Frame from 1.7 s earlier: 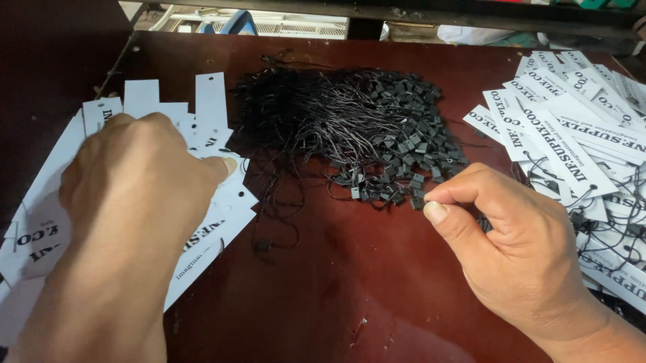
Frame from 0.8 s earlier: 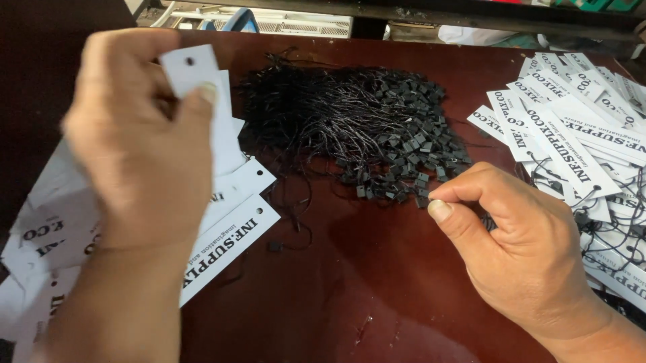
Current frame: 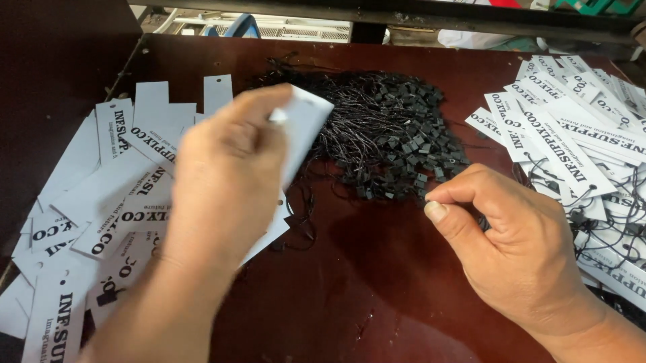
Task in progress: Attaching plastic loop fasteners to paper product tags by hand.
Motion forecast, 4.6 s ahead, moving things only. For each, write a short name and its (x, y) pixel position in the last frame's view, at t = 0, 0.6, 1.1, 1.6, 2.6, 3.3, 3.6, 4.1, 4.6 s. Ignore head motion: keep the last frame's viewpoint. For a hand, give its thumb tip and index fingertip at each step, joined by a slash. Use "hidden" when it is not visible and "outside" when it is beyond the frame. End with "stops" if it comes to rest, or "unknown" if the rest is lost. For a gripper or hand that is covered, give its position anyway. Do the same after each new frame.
white paper tag: (298, 131) (439, 189) (431, 199) (428, 199) (490, 276) (474, 276) (442, 268) (476, 122) (492, 123)
black loop fastener: (428, 199) (456, 187) (448, 185) (447, 186) (423, 200) (408, 194) (417, 205) (451, 199) (469, 214)
left hand: (286, 146)/(294, 89) (423, 207)/(447, 189) (423, 226)/(447, 184) (416, 216)/(447, 192) (416, 212)/(409, 225) (395, 212)/(387, 225) (396, 210)/(390, 223) (325, 150)/(322, 160) (362, 170)/(351, 183)
right hand: (434, 202)/(436, 204) (454, 192)/(456, 190) (457, 190)/(461, 190) (454, 189)/(462, 193) (440, 219)/(427, 218) (428, 231)/(416, 224) (426, 233)/(424, 201) (469, 176)/(471, 197) (497, 162)/(494, 154)

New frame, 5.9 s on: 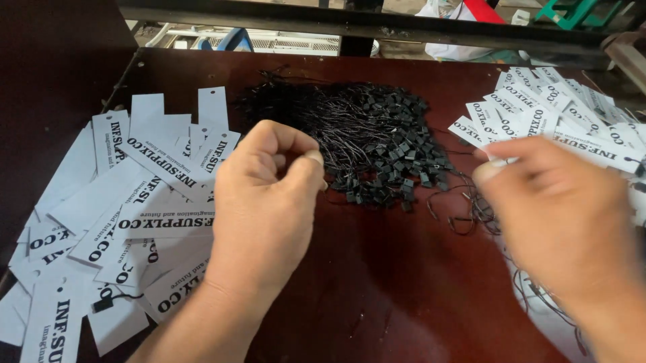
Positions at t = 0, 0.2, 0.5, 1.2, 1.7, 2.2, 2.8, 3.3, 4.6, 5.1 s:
black loop fastener: hidden hidden hidden (408, 200) (414, 200) (413, 200) (401, 195) (403, 194) (407, 199) (430, 184)
left hand: (310, 162)/(318, 165) (320, 170)/(327, 174) (327, 187)/(339, 191) (339, 182)/(342, 185) (359, 194)/(368, 178) (389, 198)/(379, 217) (375, 186)/(368, 205) (381, 189)/(372, 208) (379, 201)/(374, 221) (366, 186)/(362, 200)
right hand: (496, 169)/(487, 155) (416, 201)/(404, 191) (409, 209)/(399, 195) (415, 206)/(414, 207) (428, 197)/(434, 202) (439, 199)/(429, 190) (443, 199)/(435, 173) (418, 199)/(409, 195) (416, 206)/(417, 211) (489, 176)/(478, 188)

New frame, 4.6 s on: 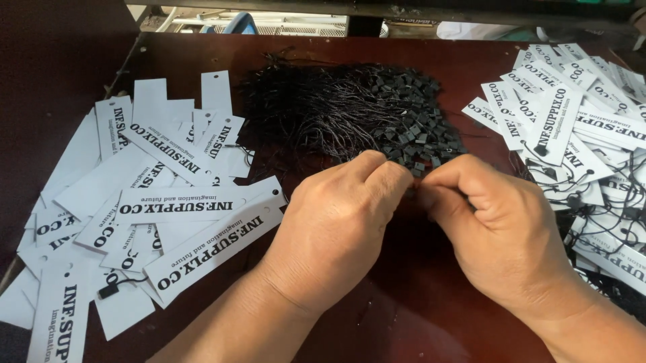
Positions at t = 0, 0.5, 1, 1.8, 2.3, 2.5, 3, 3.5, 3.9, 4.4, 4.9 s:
white paper tag: (170, 150) (170, 150) (170, 150) (170, 150) (170, 150) (170, 150) (170, 150) (170, 150) (170, 150) (170, 150) (160, 128)
black loop fastener: (416, 184) (441, 167) (410, 194) (423, 184) (410, 190) (411, 190) (412, 190) (410, 191) (412, 197) (415, 228) (417, 228)
left hand: (386, 185)/(381, 206) (373, 170)/(369, 185) (382, 183)/(387, 196) (388, 185)/(394, 202) (389, 175)/(391, 190) (407, 190)/(402, 217) (386, 182)/(402, 184) (401, 203)/(420, 163) (356, 153)/(358, 151) (215, 135)/(128, 133) (188, 132)/(107, 115)
right hand: (426, 191)/(426, 196) (505, 158)/(492, 171) (409, 206)/(404, 173) (431, 188)/(422, 187) (435, 186)/(429, 157) (418, 203)/(420, 210) (431, 189)/(426, 196) (416, 220)/(417, 204) (418, 203)/(423, 205) (426, 197)/(434, 203) (429, 197)/(435, 203)

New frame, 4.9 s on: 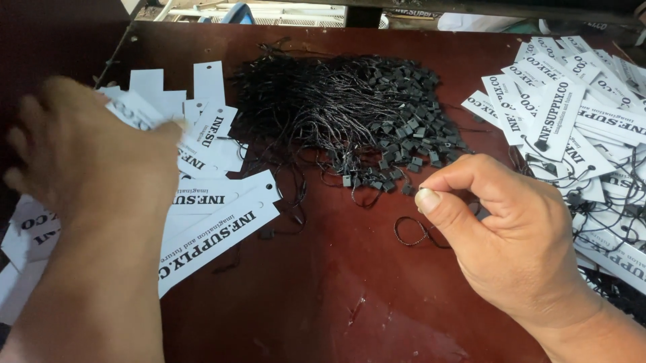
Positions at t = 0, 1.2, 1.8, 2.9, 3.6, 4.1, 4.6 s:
white paper tag: (146, 119) (328, 138) (367, 125) (396, 183) (416, 195) (468, 265) (502, 226)
black loop fastener: (414, 224) (408, 207) (415, 204) (458, 175) (440, 170) (418, 187) (407, 182)
left hand: (180, 124)/(95, 107) (340, 142)/(336, 83) (351, 135)/(351, 118) (379, 196)/(413, 147) (409, 224)/(439, 190) (414, 193)/(401, 203) (396, 179)/(385, 191)
right hand: (427, 192)/(432, 199) (416, 198)/(420, 204) (419, 196)/(422, 193) (475, 156)/(469, 165) (447, 177)/(448, 184) (435, 198)/(418, 204) (422, 220)/(419, 187)

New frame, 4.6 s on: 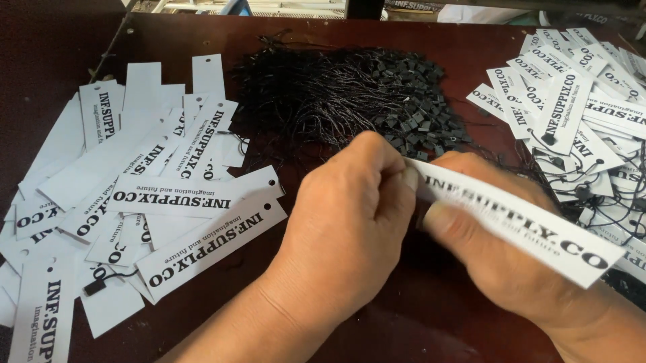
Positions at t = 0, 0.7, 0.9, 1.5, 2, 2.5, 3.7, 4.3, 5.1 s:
white paper tag: (515, 222) (588, 140) (581, 140) (576, 139) (504, 96) outside (580, 108) stops
black loop fastener: (414, 176) (454, 172) (453, 177) (459, 166) (432, 184) (593, 133) (562, 135) stops
black loop fastener: hidden hidden hidden hidden hidden hidden (403, 180) (408, 180) (421, 179)
left hand: (402, 174)/(390, 187) (293, 102)/(265, 126) (262, 111)/(257, 124) (284, 114)/(276, 130) (285, 117)/(277, 136) (275, 110)/(271, 131) (297, 123)/(290, 143) (393, 188)/(409, 145) (385, 173)/(380, 183)
right hand: (427, 216)/(423, 182) (560, 125)/(493, 109) (528, 132)/(490, 144) (480, 168)/(472, 168) (460, 163)/(476, 130) outside (424, 197)/(415, 189) (438, 194)/(431, 182) (481, 185)/(470, 174)

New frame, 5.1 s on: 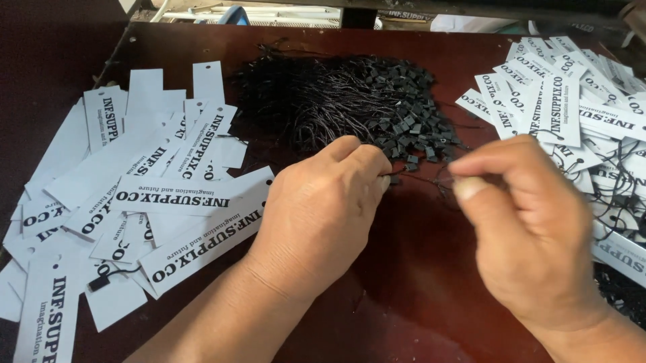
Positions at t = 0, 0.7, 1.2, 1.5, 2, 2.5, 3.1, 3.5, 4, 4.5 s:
black loop fastener: (414, 178) (405, 180) (435, 168) (440, 158) (408, 180) (413, 194) (422, 191) (424, 180) (414, 192) (416, 192)
left hand: (379, 172)/(374, 182) (380, 174)/(373, 186) (372, 165)/(370, 171) (366, 164)/(369, 167) (396, 194)/(397, 198) (391, 190)/(392, 192) (407, 186)/(397, 193) (389, 196)/(402, 194) (405, 195)/(411, 192) (403, 193)/(417, 193)
right hand: (469, 182)/(458, 172) (436, 187)/(428, 193) (526, 159)/(495, 162) (548, 152)/(524, 154) (413, 212)/(421, 173) (432, 195)/(430, 189) (423, 196)/(431, 200) (431, 189)/(434, 183) (404, 209)/(411, 210) (405, 211)/(413, 212)

